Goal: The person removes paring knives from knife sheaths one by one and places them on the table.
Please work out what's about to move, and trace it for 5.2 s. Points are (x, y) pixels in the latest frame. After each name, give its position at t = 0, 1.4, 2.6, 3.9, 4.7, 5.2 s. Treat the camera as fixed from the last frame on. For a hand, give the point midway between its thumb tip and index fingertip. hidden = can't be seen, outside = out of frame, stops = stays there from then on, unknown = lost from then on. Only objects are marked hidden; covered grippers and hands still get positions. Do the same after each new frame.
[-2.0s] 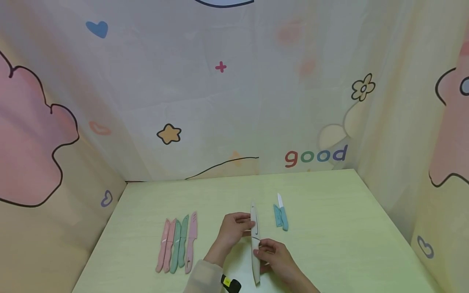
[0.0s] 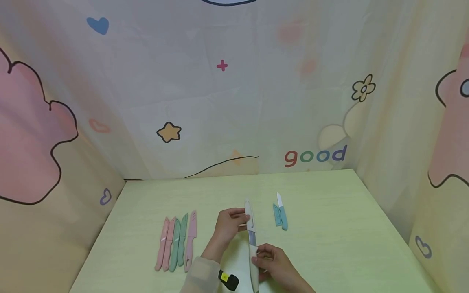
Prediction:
cream-handled paring knife: (254, 252) (253, 261) (256, 252) (259, 243) stops
cream knife sheath: (249, 215) (235, 208) (241, 226) (250, 238) stops
left hand: (249, 209) (236, 202) (241, 219) (249, 231) stops
right hand: (252, 249) (252, 258) (255, 249) (256, 239) stops

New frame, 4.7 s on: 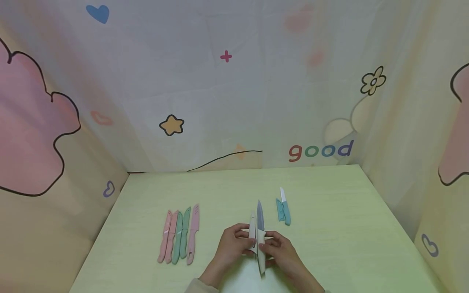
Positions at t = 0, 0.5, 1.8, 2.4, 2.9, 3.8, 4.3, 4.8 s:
cream-handled paring knife: (262, 237) (261, 237) (262, 234) (262, 230) (263, 226) (265, 221) (266, 221) (268, 219)
cream knife sheath: (253, 232) (252, 232) (253, 226) (253, 223) (255, 220) (259, 217) stops
left hand: (254, 228) (254, 227) (254, 224) (254, 222) (254, 220) (257, 216) stops
right hand: (259, 233) (259, 233) (260, 233) (261, 230) (263, 226) (264, 221) (265, 222) (268, 219)

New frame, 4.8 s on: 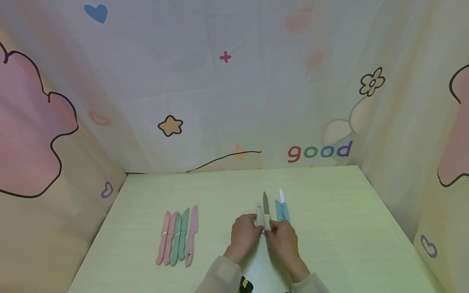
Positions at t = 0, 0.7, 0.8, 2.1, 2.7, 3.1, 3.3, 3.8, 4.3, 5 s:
cream-handled paring knife: (267, 220) (268, 216) (268, 215) (271, 213) stops
left hand: (259, 216) (261, 213) (261, 212) (264, 210) (262, 211) (261, 213) (259, 214) (253, 217) (247, 218) (240, 221)
right hand: (267, 220) (268, 219) (269, 219) (273, 218) (271, 213) (265, 215) (262, 217) (255, 219) (250, 220) (242, 223)

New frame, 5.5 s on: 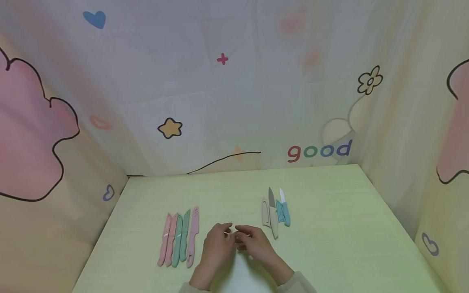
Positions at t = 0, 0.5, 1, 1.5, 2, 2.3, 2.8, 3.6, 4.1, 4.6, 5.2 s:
left hand: (235, 222) (229, 223) (222, 225) (220, 227) (215, 225) (213, 225) (211, 227) (206, 229) (205, 229) (204, 228) (201, 223)
right hand: (238, 224) (234, 225) (228, 226) (224, 227) (220, 228) (218, 228) (215, 228) (208, 229) stops

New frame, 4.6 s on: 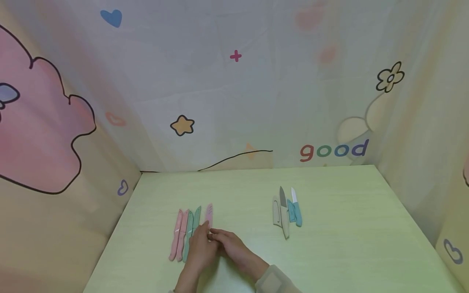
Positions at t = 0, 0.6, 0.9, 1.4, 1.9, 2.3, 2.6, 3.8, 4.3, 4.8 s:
lilac-pink knife with a hole in the handle: hidden hidden (210, 238) (212, 239) (221, 239) (225, 239) (230, 237) (240, 237) (245, 237) (251, 237)
lilac-pink slotted knife sheath: (209, 216) (209, 218) (212, 219) (212, 219) (220, 219) (225, 217) (230, 215) (241, 213) (246, 214) (252, 213)
left hand: (214, 225) (212, 220) (211, 222) (212, 224) (221, 223) (226, 223) (229, 223) (240, 219) (245, 218) (250, 216)
right hand: (213, 226) (216, 226) (217, 226) (221, 227) (224, 231) (229, 230) (231, 231) (240, 233) (245, 235) (250, 234)

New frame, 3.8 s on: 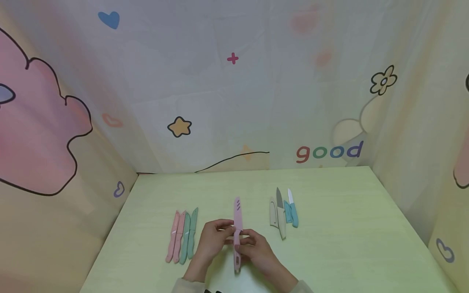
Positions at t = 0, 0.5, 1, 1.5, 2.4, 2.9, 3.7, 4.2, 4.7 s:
lilac-pink knife with a hole in the handle: (237, 238) (242, 238) (248, 237) (252, 237) (255, 239) stops
lilac-pink slotted knife sheath: (238, 214) (243, 215) (249, 214) (253, 214) (256, 216) stops
left hand: (237, 220) (242, 219) (247, 217) (251, 215) (254, 211) stops
right hand: (237, 233) (242, 236) (247, 235) (251, 235) (255, 237) stops

